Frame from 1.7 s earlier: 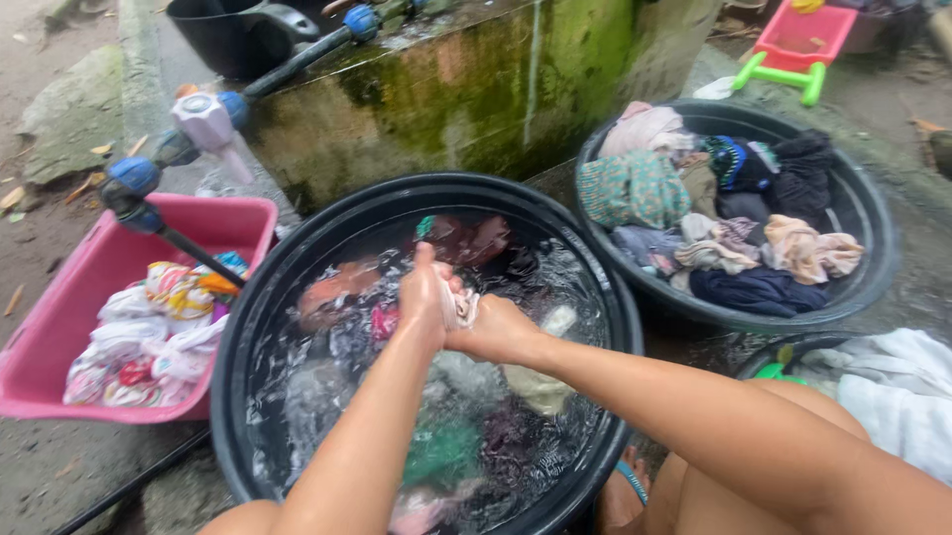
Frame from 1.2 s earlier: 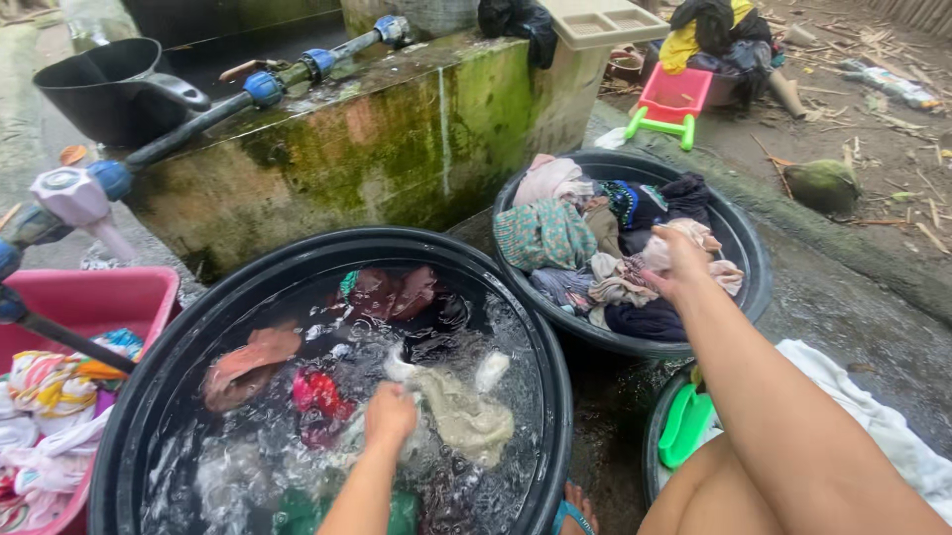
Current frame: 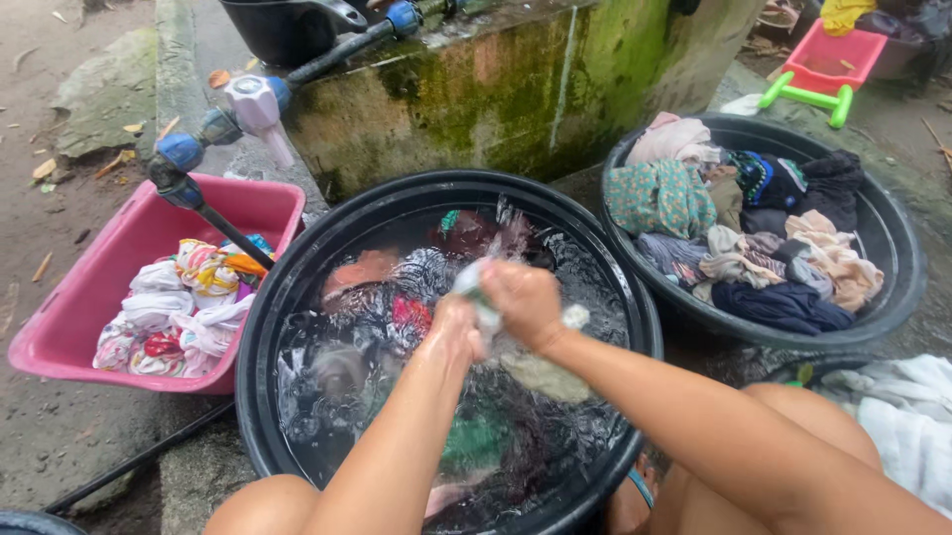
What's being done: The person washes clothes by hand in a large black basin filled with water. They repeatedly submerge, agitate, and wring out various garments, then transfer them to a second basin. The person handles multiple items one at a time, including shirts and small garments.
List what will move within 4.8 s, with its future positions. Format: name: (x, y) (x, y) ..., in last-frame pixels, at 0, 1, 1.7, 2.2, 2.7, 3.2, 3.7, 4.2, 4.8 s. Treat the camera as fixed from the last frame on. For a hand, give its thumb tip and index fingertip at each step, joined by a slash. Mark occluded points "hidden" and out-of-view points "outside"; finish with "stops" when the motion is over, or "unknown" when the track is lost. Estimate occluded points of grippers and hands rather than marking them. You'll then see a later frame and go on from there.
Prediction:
cream garment with green stripes: (513, 339) (516, 327) (506, 337) (538, 272) (508, 290) (510, 356) (750, 207) (837, 254) (837, 254)
left hand: (494, 283)/(503, 290) (501, 291)/(509, 301) (503, 371)/(495, 327) (540, 276)/(538, 254) (483, 265)/(503, 263) (517, 292)/(531, 299) (470, 286)/(481, 297) (456, 288)/(467, 293) (430, 296)/(439, 310)
right hand: (485, 271)/(484, 291) (522, 272)/(523, 263) (515, 272)/(499, 274) (527, 255)/(507, 270) (509, 246)/(505, 266) (498, 355)/(509, 353) (801, 184)/(765, 176) (705, 220)/(706, 217) (470, 382)/(470, 376)

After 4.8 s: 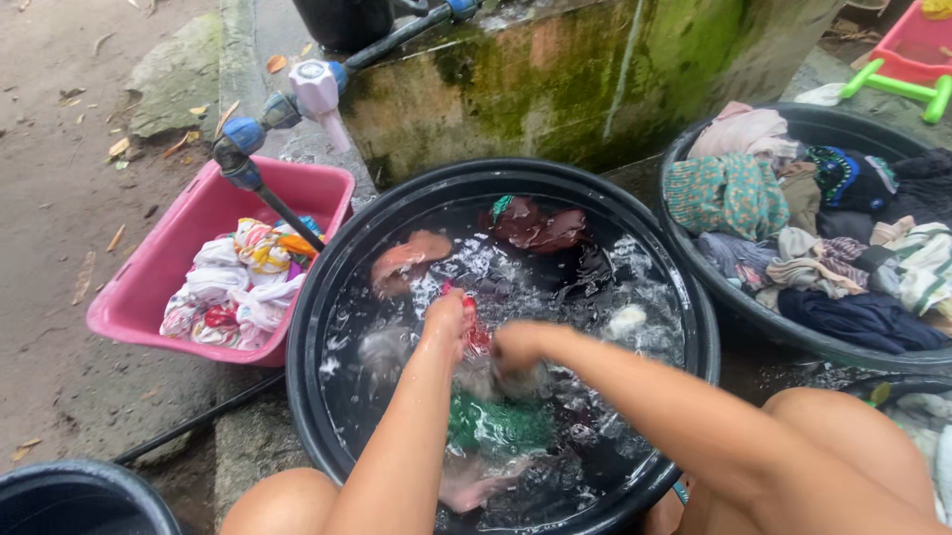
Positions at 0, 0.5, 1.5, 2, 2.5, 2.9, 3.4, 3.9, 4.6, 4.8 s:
small gray patterned garment: (516, 376) (522, 351) (537, 291) (533, 300) (546, 286) (557, 274) (798, 238) (853, 245) stops
green garment: (495, 425) (495, 425) (495, 425) (495, 425) (495, 425) (495, 425) (495, 425) (545, 413) (537, 345) (573, 323)
left hand: (463, 287)/(471, 302) (482, 282)/(509, 289) (558, 308)/(528, 288) (523, 253)/(529, 251) (572, 366)/(563, 369) (532, 241)/(562, 261) (505, 320)/(493, 323) (551, 336)/(534, 327) (539, 289)/(544, 301) (531, 306)/(524, 316)
right hand: (499, 374)/(499, 368) (427, 318)/(446, 332) (574, 279)/(559, 303) (512, 256)/(522, 284) (521, 466)/(537, 456) (576, 327)/(556, 316) (768, 255)/(795, 220) (549, 327)/(544, 331) (505, 321)/(513, 316) (571, 309)/(577, 310)

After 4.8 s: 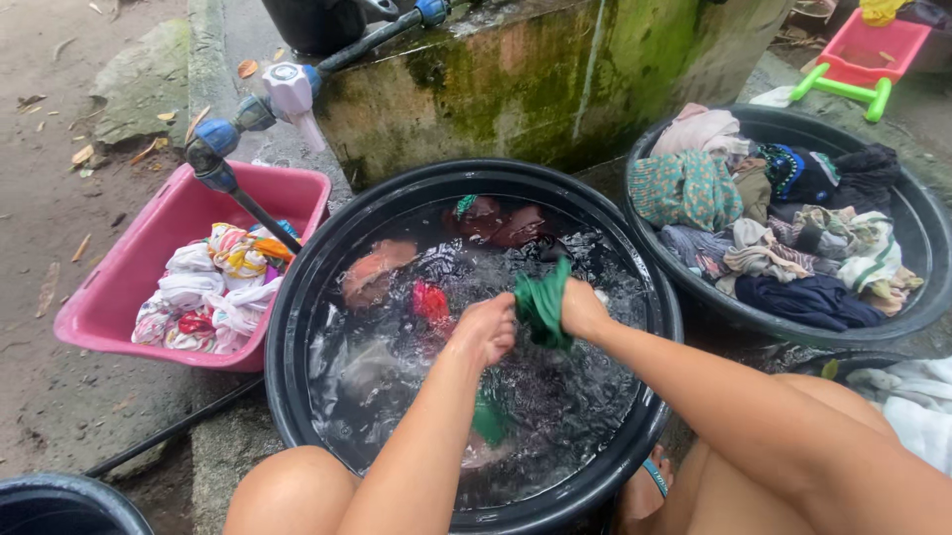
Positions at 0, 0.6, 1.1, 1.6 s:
green garment: (541, 305) (467, 303) (507, 351) (528, 276)
left hand: (510, 300)/(503, 310) (495, 294)/(504, 306) (480, 356)/(462, 335) (529, 304)/(515, 286)
right hand: (549, 301)/(555, 303) (446, 339)/(460, 339) (560, 372)/(539, 357) (531, 262)/(512, 287)

